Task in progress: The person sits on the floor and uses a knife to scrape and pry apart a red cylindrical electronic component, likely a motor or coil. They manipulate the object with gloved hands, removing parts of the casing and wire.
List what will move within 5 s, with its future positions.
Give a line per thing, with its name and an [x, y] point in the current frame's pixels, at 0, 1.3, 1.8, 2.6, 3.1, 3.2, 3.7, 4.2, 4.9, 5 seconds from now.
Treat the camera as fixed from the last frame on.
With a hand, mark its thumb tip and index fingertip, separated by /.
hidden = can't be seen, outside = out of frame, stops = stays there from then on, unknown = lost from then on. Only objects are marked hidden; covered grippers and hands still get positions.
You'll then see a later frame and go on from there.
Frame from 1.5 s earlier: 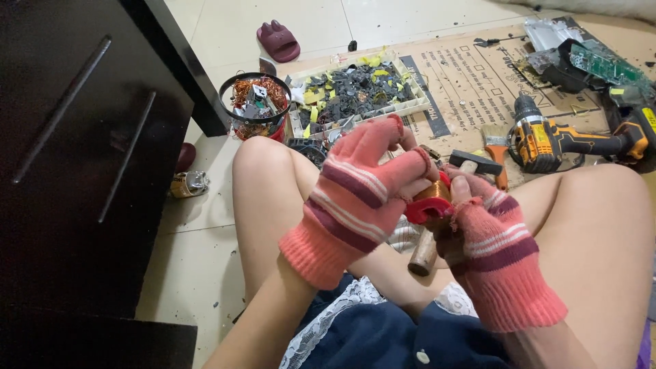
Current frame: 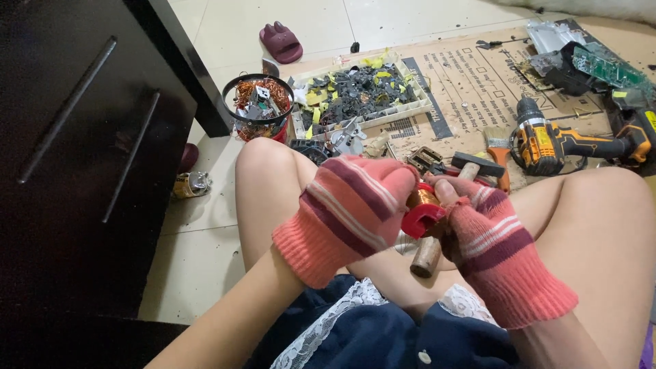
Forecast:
red spool of copper wire: [423, 209] [398, 225] [402, 182] [394, 209] [391, 212] [391, 214] [395, 207] [389, 199] [386, 209] [382, 207]
left hand: [411, 185]/[404, 191] [386, 196]/[389, 189] [414, 198]/[408, 176] [402, 231]/[371, 207] [404, 236]/[371, 214] [405, 236]/[375, 221] [400, 232]/[387, 220] [392, 218]/[381, 209] [389, 228]/[388, 218] [383, 211]/[384, 210]
right hand: [437, 180]/[414, 185] [412, 196]/[396, 207] [420, 161]/[407, 170] [408, 203]/[403, 196] [405, 205]/[401, 192] [407, 208]/[400, 197] [414, 188]/[406, 192] [406, 188]/[404, 191] [410, 202]/[408, 198] [411, 198]/[409, 196]

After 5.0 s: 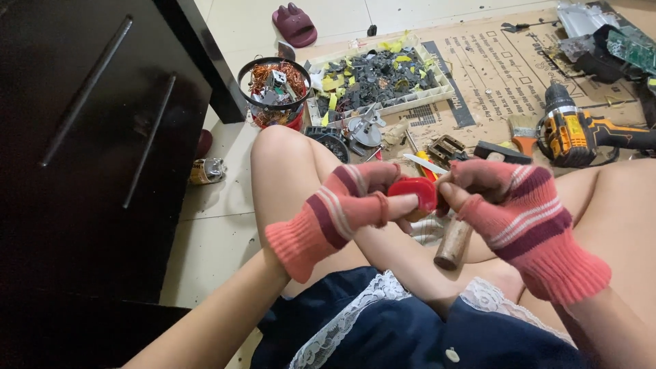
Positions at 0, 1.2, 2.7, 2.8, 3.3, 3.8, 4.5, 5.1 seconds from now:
red spool of copper wire: [413, 197] [415, 201] [414, 194] [411, 191] [410, 197] [390, 208] [397, 192] [397, 181]
left hand: [417, 201]/[416, 200] [419, 223]/[409, 191] [422, 216]/[403, 190] [427, 213]/[406, 182] [413, 218]/[401, 190] [392, 224]/[382, 205] [411, 213]/[389, 199] [398, 181]/[406, 175]
right hand: [443, 188]/[440, 186] [441, 199]/[443, 197] [443, 196]/[440, 187] [445, 186]/[443, 189] [432, 197]/[434, 186] [405, 209]/[422, 206] [423, 183]/[422, 177] [420, 176]/[422, 174]

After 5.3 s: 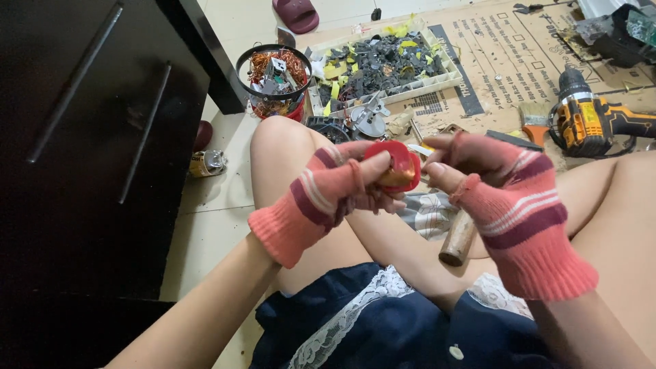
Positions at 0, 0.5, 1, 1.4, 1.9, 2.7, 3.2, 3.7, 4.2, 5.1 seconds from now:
red spool of copper wire: [393, 167] [388, 170] [384, 163] [375, 167] [371, 160] [344, 139] [347, 143] [354, 144] [359, 150] [372, 163]
knife with yellow handle: [423, 152] [423, 152] [423, 152] [423, 152] [433, 158] hidden [459, 169] hidden [479, 163] [485, 168]
left hand: [390, 160]/[401, 154] [382, 144]/[399, 167] [381, 140]/[396, 169] [374, 154]/[394, 180] [359, 136]/[389, 165] [358, 135]/[353, 136] [368, 150]/[353, 143] [377, 154]/[351, 150] [382, 166]/[356, 156] [397, 175]/[370, 169]
right hand: [429, 170]/[429, 169] [409, 192]/[412, 179] [434, 172]/[438, 176] [495, 161]/[483, 162] [455, 142]/[449, 136] [467, 182]/[477, 172] [460, 188]/[480, 199] [472, 185]/[492, 178] [469, 188]/[486, 189] [469, 191]/[484, 206]

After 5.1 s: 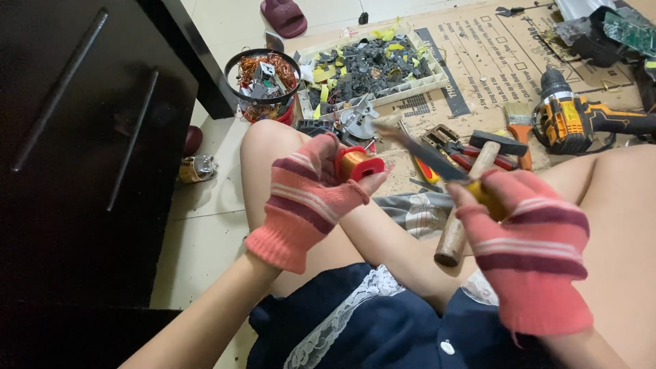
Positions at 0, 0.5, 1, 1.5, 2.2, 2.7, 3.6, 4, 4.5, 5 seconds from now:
red spool of copper wire: [359, 165] [379, 180] [380, 181] [375, 192] [384, 192] [385, 193] [388, 198] [387, 197] stops
knife with yellow handle: [445, 169] [433, 140] [445, 132] [447, 144] [423, 152] [423, 157] [440, 152] [441, 152] [445, 149] [462, 142]
left hand: [384, 176]/[357, 171] [398, 191]/[388, 183] [395, 189]/[394, 180] [379, 183]/[380, 176] [385, 183]/[385, 183] [382, 195]/[386, 200] [379, 200]/[386, 196] [391, 192]/[382, 184] [394, 192]/[388, 191] [401, 177]/[390, 179]
right hand: [454, 190]/[469, 205] [404, 181]/[400, 177] [406, 173]/[404, 175] [393, 182]/[407, 189] [400, 192]/[407, 194] [406, 195]/[410, 185] [396, 192]/[409, 195] [403, 203]/[406, 194] [402, 202]/[408, 198] [404, 192]/[407, 199]

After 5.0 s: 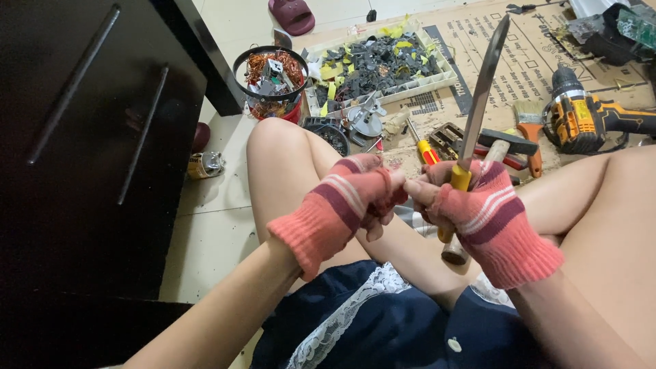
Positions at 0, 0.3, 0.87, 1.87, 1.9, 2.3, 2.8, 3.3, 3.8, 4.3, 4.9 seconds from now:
red spool of copper wire: [391, 191] [382, 178] [372, 167] [379, 167] [379, 167] [382, 168] [377, 166] [376, 169] [373, 169] [380, 179] [384, 164]
knife with yellow handle: [470, 138] [451, 146] [463, 193] [471, 190] [471, 191] [462, 199] [467, 198] [465, 195] [459, 196] [453, 203] [475, 192]
left hand: [408, 173]/[397, 175] [384, 177]/[383, 173] [393, 165]/[387, 167] [402, 164]/[392, 168] [401, 165]/[392, 168] [402, 165]/[395, 170] [399, 160]/[388, 168] [394, 157]/[388, 170] [392, 157]/[384, 170] [396, 161]/[388, 184] [404, 179]/[389, 164]
right hand: [411, 189]/[414, 195] [472, 168]/[465, 156] [488, 209]/[506, 196] [496, 207]/[503, 202] [495, 208]/[501, 203] [488, 217]/[484, 217] [490, 215]/[504, 208] [489, 213]/[501, 203] [481, 210]/[491, 204] [474, 219]/[464, 233] [477, 177]/[447, 204]

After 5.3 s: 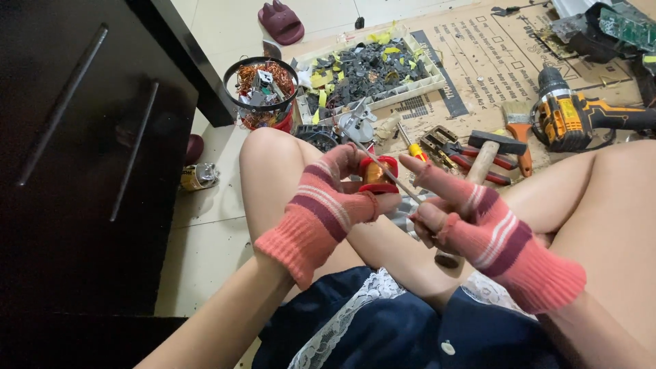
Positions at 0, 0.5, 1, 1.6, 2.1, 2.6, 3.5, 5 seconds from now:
red spool of copper wire: [378, 174] [373, 172] [377, 175] [372, 175] [365, 177] [361, 170] [358, 164] [370, 168]
knife with yellow handle: [406, 190] [392, 175] [423, 142] [433, 181] [412, 167] [401, 172] stops
small thin metal screwdriver: [366, 150] [366, 150] [366, 150] [366, 150] [366, 150] [366, 150] [424, 181] [440, 172]
left hand: [397, 200]/[380, 172] [395, 196]/[375, 164] [398, 201]/[382, 168] [364, 166]/[365, 171] [356, 154]/[362, 177] [342, 140]/[363, 166] [341, 144]/[363, 172] [360, 151]/[378, 154]
right hand: [423, 212]/[406, 156] [424, 209]/[391, 157] [438, 173]/[424, 136] [447, 199]/[439, 186] [435, 149]/[439, 142] [411, 150]/[396, 130] [435, 199]/[437, 180] [454, 186]/[456, 167]

